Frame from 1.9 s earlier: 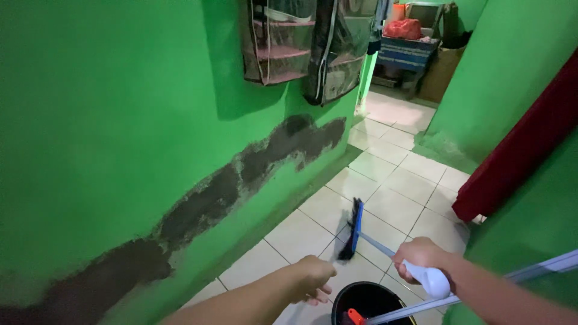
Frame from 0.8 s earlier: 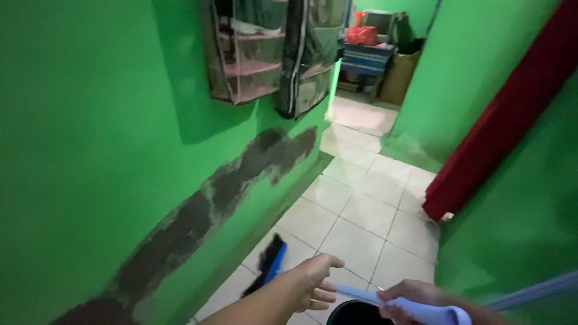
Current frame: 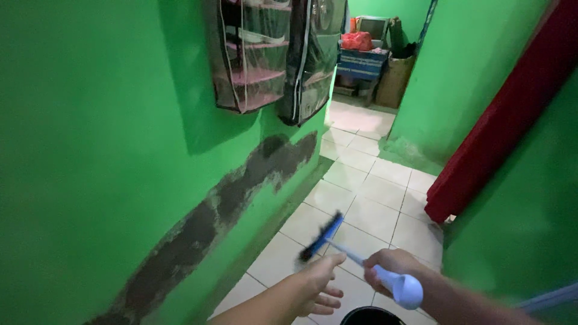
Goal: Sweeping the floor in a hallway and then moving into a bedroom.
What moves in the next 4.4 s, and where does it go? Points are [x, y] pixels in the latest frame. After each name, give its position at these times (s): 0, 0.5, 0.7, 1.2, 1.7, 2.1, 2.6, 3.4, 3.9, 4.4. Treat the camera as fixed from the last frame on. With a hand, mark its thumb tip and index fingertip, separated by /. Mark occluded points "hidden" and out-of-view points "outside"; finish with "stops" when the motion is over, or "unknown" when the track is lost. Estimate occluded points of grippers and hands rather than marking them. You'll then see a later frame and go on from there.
blue broom with black bristles: [354, 257] [299, 281] [332, 289] [405, 277] [384, 235] [310, 239] [374, 240] [401, 231] [329, 249] [362, 251]
left hand: [342, 256]/[332, 277] [331, 260]/[331, 293] [334, 254]/[326, 271] [373, 290]/[371, 294] [357, 258]/[352, 264] [348, 230]/[352, 245] [357, 240]/[346, 250] [370, 239]/[359, 248] [357, 252]/[355, 272] [345, 239]/[336, 250]
right hand: [368, 262]/[369, 268] [340, 303]/[337, 307] [358, 301]/[362, 306] [430, 285]/[437, 296] [400, 247]/[401, 251] [344, 240]/[338, 242] [397, 242]/[400, 248] [406, 242]/[409, 249] [362, 267]/[359, 273] [394, 258]/[389, 266]

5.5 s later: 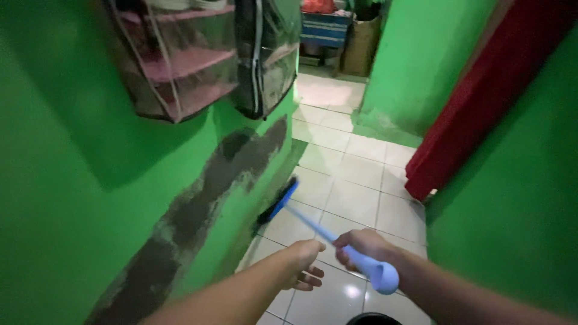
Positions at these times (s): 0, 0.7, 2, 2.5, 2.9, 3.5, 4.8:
blue broom with black bristles: [321, 232] [359, 235] [320, 215] [396, 201] [388, 180] [320, 168] [325, 154]
left hand: [322, 247]/[319, 254] [294, 235]/[286, 245] [287, 209]/[280, 221] [349, 199]/[341, 209] [355, 183]/[352, 192] [353, 162]/[349, 179] [360, 160]/[361, 172]
right hand: [337, 242]/[337, 247] [382, 243]/[383, 251] [347, 221]/[349, 229] [409, 208]/[410, 212] [399, 190]/[399, 193] [349, 180]/[349, 183] [349, 167]/[347, 174]

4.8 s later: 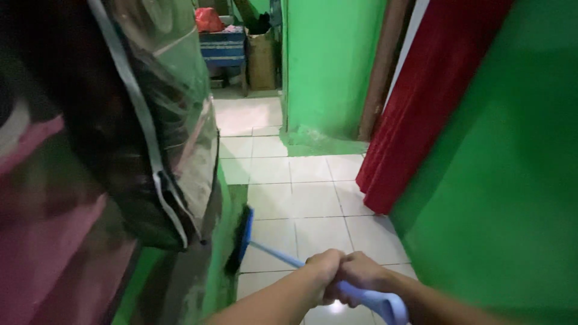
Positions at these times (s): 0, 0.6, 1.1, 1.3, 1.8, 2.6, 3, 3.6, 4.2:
blue broom with black bristles: [291, 260] [344, 254] [402, 241] [363, 234] [308, 263] [366, 202] [314, 214] [326, 231] [380, 200]
left hand: [342, 256]/[349, 272] [386, 264]/[378, 277] [397, 250]/[386, 263] [365, 229]/[358, 242] [308, 247]/[301, 259] [327, 228]/[317, 238] [313, 222]/[308, 234] [309, 228]/[301, 237] [316, 230]/[308, 242]
right hand: [332, 273]/[332, 283] [385, 269]/[383, 278] [412, 259]/[415, 264] [379, 252]/[379, 252] [318, 266]/[320, 272] [372, 210]/[375, 215] [330, 218]/[332, 222] [349, 227]/[351, 233] [387, 209]/[395, 208]

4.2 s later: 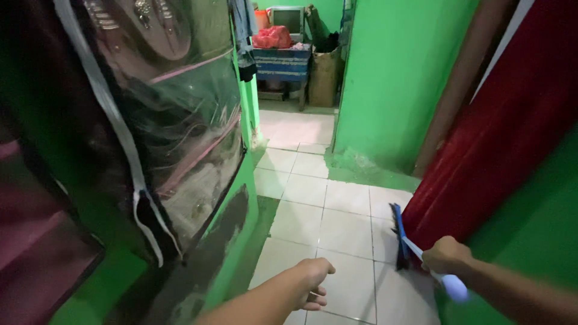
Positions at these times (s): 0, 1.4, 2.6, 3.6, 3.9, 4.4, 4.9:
blue broom with black bristles: [417, 252] [379, 270] [392, 275] outside [421, 305] [462, 298] [426, 317]
left hand: [331, 269]/[322, 280] [381, 277]/[371, 287] [435, 286]/[442, 314] [440, 300]/outside [432, 291]/[435, 318] [395, 324]/outside [432, 306]/outside
right hand: [424, 264]/[435, 265] [407, 304]/[406, 304] [412, 305]/[408, 308] [451, 324]/outside [438, 314]/[438, 320] outside outside

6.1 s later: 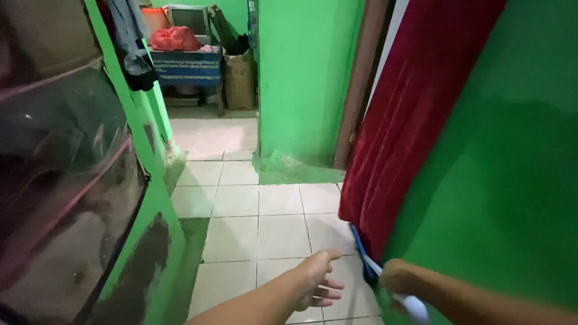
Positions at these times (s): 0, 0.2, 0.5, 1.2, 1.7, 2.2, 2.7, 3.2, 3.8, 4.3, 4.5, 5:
blue broom with black bristles: [377, 269] [365, 272] [317, 266] [360, 257] [367, 267] [317, 234] [351, 237] [355, 223] [314, 204] [353, 195] [358, 198] [348, 183]
left hand: [338, 254]/[330, 271] [346, 259]/[339, 277] [327, 239]/[339, 267] [354, 251]/[346, 269] [376, 250]/[389, 275] [341, 229]/[344, 245] [359, 220]/[363, 247] [374, 203]/[373, 230] [351, 189]/[349, 206] [375, 180]/[373, 201] [377, 184]/[380, 204] [363, 165]/[371, 179]
right hand: [374, 283]/[377, 286] [376, 301]/[379, 300] [331, 283]/[336, 286] [369, 275]/[368, 280] [366, 274]/[358, 281] [337, 244]/[334, 249] [354, 252]/[351, 253] [367, 253]/[382, 252] [332, 215]/[321, 217] [348, 197]/[337, 201] [352, 189]/[343, 194] [342, 181]/[338, 189]

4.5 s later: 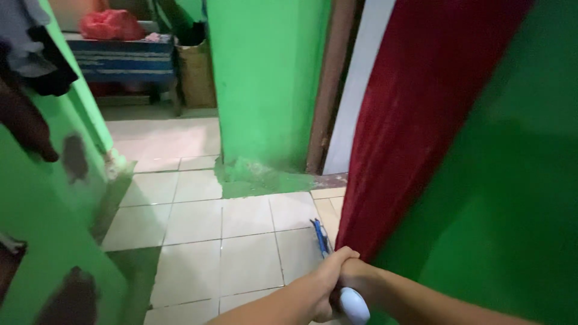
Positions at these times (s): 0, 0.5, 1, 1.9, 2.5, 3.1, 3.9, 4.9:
blue broom with black bristles: [331, 263] [317, 237] [275, 253] [275, 316] [317, 272] outside [327, 295] outside
left hand: [356, 252]/[360, 275] [336, 219]/[345, 235] [320, 225]/[316, 250] [283, 297]/[273, 315] [306, 316]/outside outside outside outside
right hand: [322, 244]/[311, 250] [309, 229]/[305, 240] [296, 247]/[298, 257] [289, 310]/[300, 308] [334, 282]/[336, 287] outside [346, 289]/[354, 292] outside

